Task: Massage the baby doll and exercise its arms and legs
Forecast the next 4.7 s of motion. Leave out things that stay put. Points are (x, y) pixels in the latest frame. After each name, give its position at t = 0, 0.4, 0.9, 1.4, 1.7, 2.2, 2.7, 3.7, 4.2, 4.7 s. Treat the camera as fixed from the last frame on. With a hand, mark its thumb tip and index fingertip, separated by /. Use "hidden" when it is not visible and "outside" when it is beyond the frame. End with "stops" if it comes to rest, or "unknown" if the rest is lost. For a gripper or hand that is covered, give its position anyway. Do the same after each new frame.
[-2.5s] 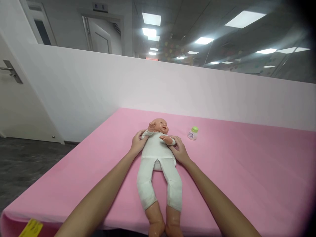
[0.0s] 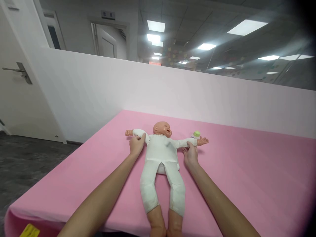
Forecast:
left hand: (145, 134)/(141, 143) (145, 134)/(142, 143) (144, 133)/(142, 142) (142, 131)/(142, 134) (145, 132)/(143, 131) (152, 137)/(151, 131) (155, 140)/(154, 135) (151, 136)/(151, 138) stops
right hand: (187, 142)/(189, 141) (187, 140)/(189, 140) (192, 140)/(192, 142) (194, 140)/(196, 139) (190, 139)/(192, 136) (178, 143)/(177, 136) (175, 143)/(175, 138) (179, 140)/(179, 145) (178, 143)/(177, 141) (179, 140)/(178, 140)

